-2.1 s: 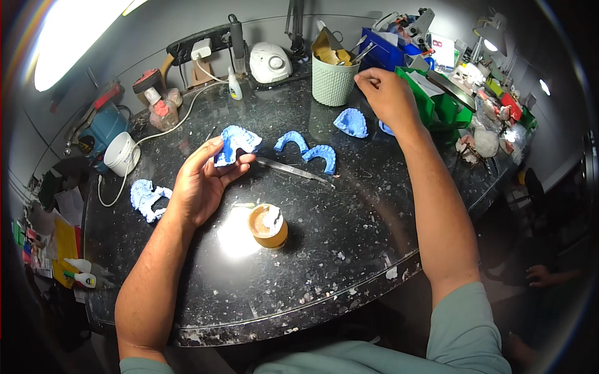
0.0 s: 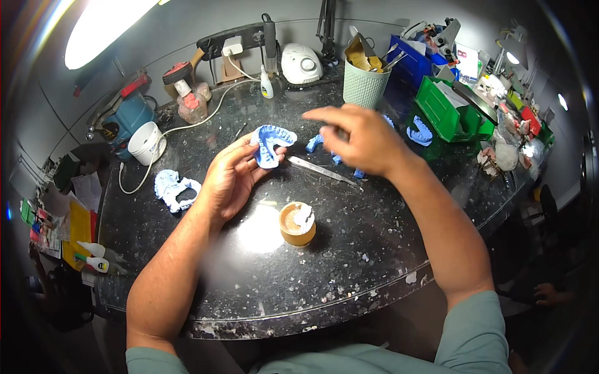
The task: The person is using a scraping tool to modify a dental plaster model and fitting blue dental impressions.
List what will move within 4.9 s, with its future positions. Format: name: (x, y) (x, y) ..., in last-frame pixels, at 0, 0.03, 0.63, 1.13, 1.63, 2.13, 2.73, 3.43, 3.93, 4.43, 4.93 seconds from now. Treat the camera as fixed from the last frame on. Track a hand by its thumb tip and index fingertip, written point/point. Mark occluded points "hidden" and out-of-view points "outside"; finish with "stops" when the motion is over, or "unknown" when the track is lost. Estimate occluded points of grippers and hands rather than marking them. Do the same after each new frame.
blue horseshoe dental arch: (314, 141) (314, 141) (316, 127) (318, 122) (323, 121) (320, 127) (320, 128) (321, 126) (326, 134) (330, 131) (329, 130)
left hand: (255, 140)/(270, 131) (256, 140)/(270, 132) (257, 139)/(264, 122) (263, 143)/(272, 126) (264, 144)/(273, 126) (263, 145)/(270, 125) (264, 143)/(270, 124) (264, 147)/(269, 123) (277, 162)/(270, 125) (268, 152)/(269, 124) (266, 155)/(270, 123)
right hand: (327, 139)/(311, 124) (333, 127)/(323, 113) (316, 131)/(316, 124) (322, 119)/(310, 114) (319, 129)/(312, 114) (319, 136)/(314, 120) (319, 136)/(315, 120) (321, 134)/(316, 118) (331, 135)/(329, 130) (333, 126)/(329, 119) (332, 124)/(329, 123)

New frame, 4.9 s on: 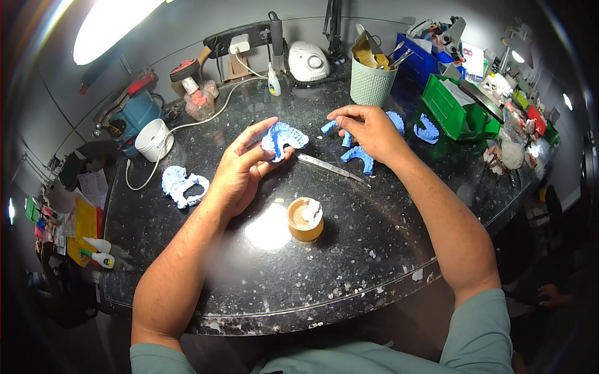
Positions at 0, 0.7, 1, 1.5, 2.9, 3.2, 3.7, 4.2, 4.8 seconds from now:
blue horseshoe dental arch: (334, 127) (373, 92) (367, 95) (365, 97) (343, 127) (326, 121) stops
blue horseshoe dental arch: (359, 156) (359, 156) (359, 156) (359, 156) (359, 156) (359, 158) (364, 126) (346, 124) (339, 113)
right hand: (337, 122)/(334, 120) (380, 84)/(373, 83) (374, 86)/(365, 84) (372, 85)/(364, 87) (347, 130)/(347, 121) (364, 151)/(371, 148) (369, 123)/(380, 122) (346, 131)/(340, 123) (342, 130)/(339, 108)

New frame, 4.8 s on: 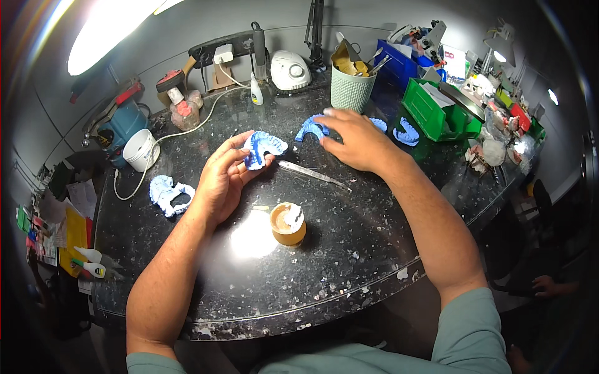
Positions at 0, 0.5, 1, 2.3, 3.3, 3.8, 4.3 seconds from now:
blue dental cast with notched base: (264, 147) (262, 147) (262, 146) (273, 149) (260, 148) (263, 153) (265, 159)
blue horseshoe dental arch: (319, 120) (317, 119) (317, 119) (317, 119) (317, 119) (317, 118) (306, 117)
left hand: (245, 150)/(255, 136) (243, 153)/(253, 135) (245, 153)/(253, 133) (257, 156)/(261, 131) (244, 154)/(249, 136) (244, 156)/(254, 140) (247, 149)/(241, 135)
right hand: (322, 136)/(319, 115) (320, 147)/(317, 121) (318, 147)/(318, 122) (291, 157)/(299, 152) (396, 97)/(395, 97) (329, 124)/(327, 114) (315, 120)/(311, 109)

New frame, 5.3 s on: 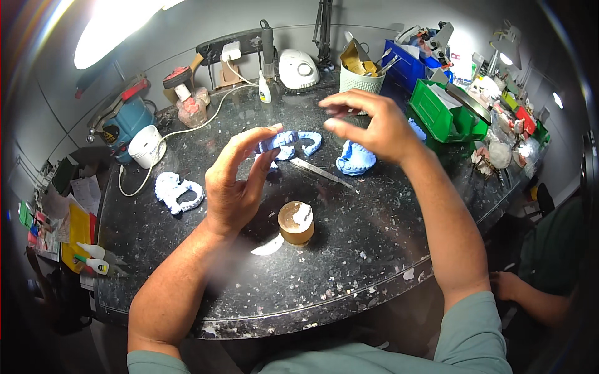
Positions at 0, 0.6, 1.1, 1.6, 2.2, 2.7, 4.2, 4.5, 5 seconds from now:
blue horseshoe dental arch: (277, 141) (366, 78) (414, 63) (302, 112) (299, 130) (289, 154) (286, 178) (280, 180) (282, 185)
blue dental cast with solid base: (356, 159) (356, 159) (355, 161) (210, 131) (223, 148) (251, 161) (241, 164) stops
left hand: (270, 154)/(269, 130) (296, 223)/(310, 150) (343, 159)/(360, 131) (196, 130)/(201, 110) (244, 150)/(236, 121) (269, 174)/(266, 130) (256, 157)/(248, 147) (253, 158)/(246, 146) (252, 167)/(246, 147)
right hand: (327, 130)/(326, 106) (371, 87)/(373, 76) (405, 64)/(415, 56) (303, 118)/(306, 106) (311, 137)/(311, 128) (303, 155)/(291, 140) (298, 172)/(275, 156) (295, 176)/(267, 157) (295, 183)/(263, 161)

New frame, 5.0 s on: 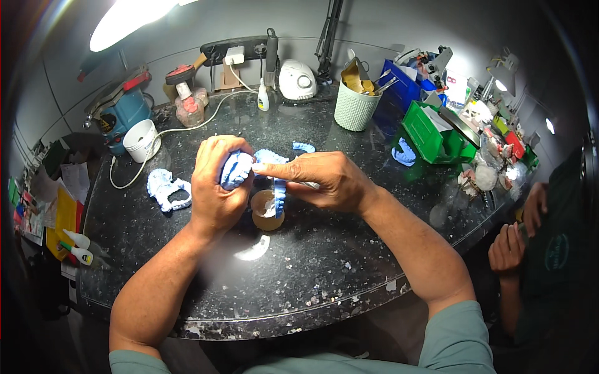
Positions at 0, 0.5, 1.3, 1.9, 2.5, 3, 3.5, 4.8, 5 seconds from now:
blue horseshoe dental arch: (279, 192) (288, 157) (286, 151) (286, 145) stops
left hand: (249, 172)/(246, 152) (253, 162)/(247, 149) (254, 162)/(250, 146) (260, 162)/(254, 150) (210, 148)/(250, 155) (226, 148)/(257, 157) (222, 144)/(254, 156) (219, 132)/(259, 147) (208, 130)/(255, 141)
right hand: (290, 191)/(261, 167) (294, 169)/(296, 152) (300, 159)/(300, 148) (301, 155)/(312, 127) (305, 149)/(319, 127) stops

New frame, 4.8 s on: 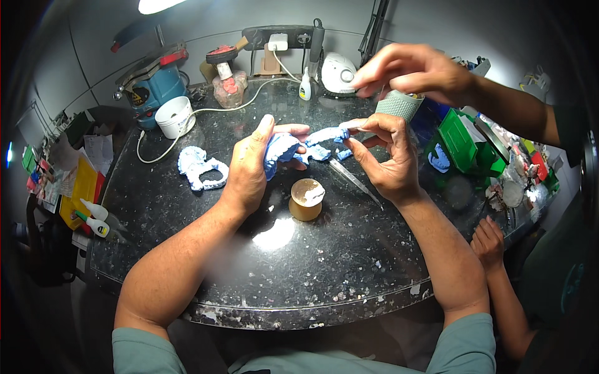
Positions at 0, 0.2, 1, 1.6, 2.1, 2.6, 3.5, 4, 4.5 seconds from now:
blue horseshoe dental arch: (328, 135) (328, 136) (339, 134) (339, 133) (340, 133) (341, 132) (337, 135) (337, 137) (338, 140)
blue dental cast with solid base: (280, 152) (272, 148) (290, 139) (290, 139) (291, 139) (290, 138) (293, 139) (290, 134) (288, 136)
left hand: (263, 115)/(301, 135) (251, 111)/(297, 129) (300, 145)/(300, 121) (301, 147)/(300, 119) (301, 147)/(300, 119) (300, 147)/(301, 120) (304, 148)/(307, 129) (295, 145)/(301, 131) (296, 141)/(299, 128)
right hand: (348, 143)/(364, 121) (349, 144)/(364, 122) (352, 144)/(365, 122) (353, 143)/(366, 122) (354, 143)/(365, 122) (354, 143)/(365, 122) (354, 141)/(365, 118) (353, 139)/(363, 111) (357, 136)/(359, 108)

